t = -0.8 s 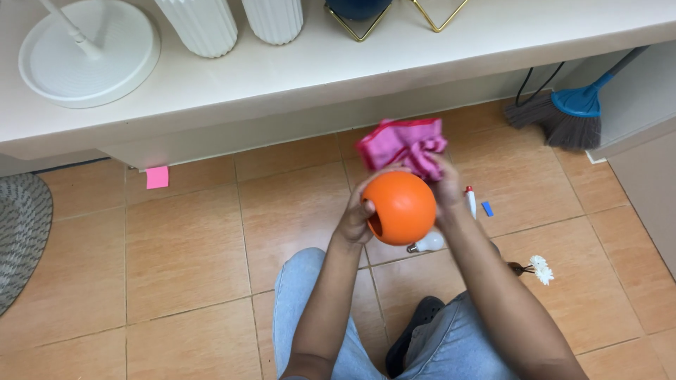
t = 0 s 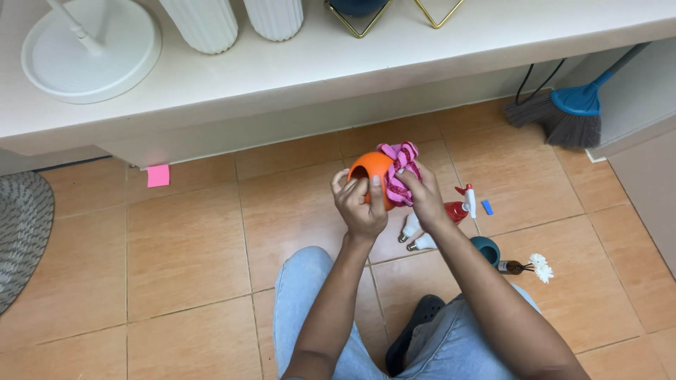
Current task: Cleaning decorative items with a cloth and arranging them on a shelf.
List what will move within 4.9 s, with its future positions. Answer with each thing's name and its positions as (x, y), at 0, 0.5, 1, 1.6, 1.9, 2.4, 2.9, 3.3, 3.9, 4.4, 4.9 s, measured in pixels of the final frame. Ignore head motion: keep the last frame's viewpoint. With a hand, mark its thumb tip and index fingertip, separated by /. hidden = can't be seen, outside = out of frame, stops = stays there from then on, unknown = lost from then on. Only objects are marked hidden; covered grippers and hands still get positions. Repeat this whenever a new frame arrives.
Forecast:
round orange vase: (375, 179) (366, 182) (388, 182) (392, 177) (380, 188) (400, 186) (419, 180) (437, 175) (425, 154) (440, 167) (452, 150)
pink striped cloth: (400, 172) (385, 172) (401, 173) (420, 157) (402, 170) (429, 165) (410, 177) (464, 155) (466, 156) (470, 154) (500, 165)
left hand: (377, 177)/(376, 191) (363, 171)/(372, 185) (377, 173)/(387, 187) (354, 159)/(372, 166) (362, 161)/(375, 169) (384, 181)/(370, 198) (394, 160)/(402, 183) (423, 165)/(412, 186) (399, 148)/(410, 150) (411, 168)/(413, 177) (468, 170)/(424, 120)
right hand: (404, 170)/(394, 165) (382, 189)/(376, 177) (399, 171)/(393, 158) (415, 145)/(396, 143) (404, 158)/(397, 162) (406, 163)/(389, 158) (422, 183)/(422, 152) (460, 156)/(437, 144) (454, 174)/(451, 166) (489, 157)/(446, 130) (439, 195)/(463, 168)

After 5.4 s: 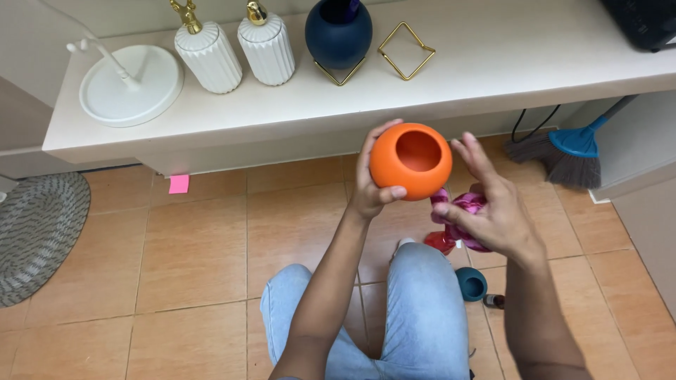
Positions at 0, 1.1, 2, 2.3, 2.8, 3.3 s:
round orange vase: (411, 161) (388, 37) (390, 41) (390, 43) (392, 39) (397, 34)
pink striped cloth: (465, 220) (443, 74) (455, 93) (430, 96) (432, 93) (435, 90)
left hand: (402, 186)/(394, 122) (373, 83)/(354, 63) (384, 81)/(359, 62) (379, 84)/(357, 64) (379, 81)/(358, 63) (384, 85)/(364, 60)
right hand: (443, 192)/(473, 129) (400, 69)/(408, 22) (414, 70)/(420, 24) (396, 75)/(409, 21) (401, 75)/(409, 19) (405, 73)/(418, 8)

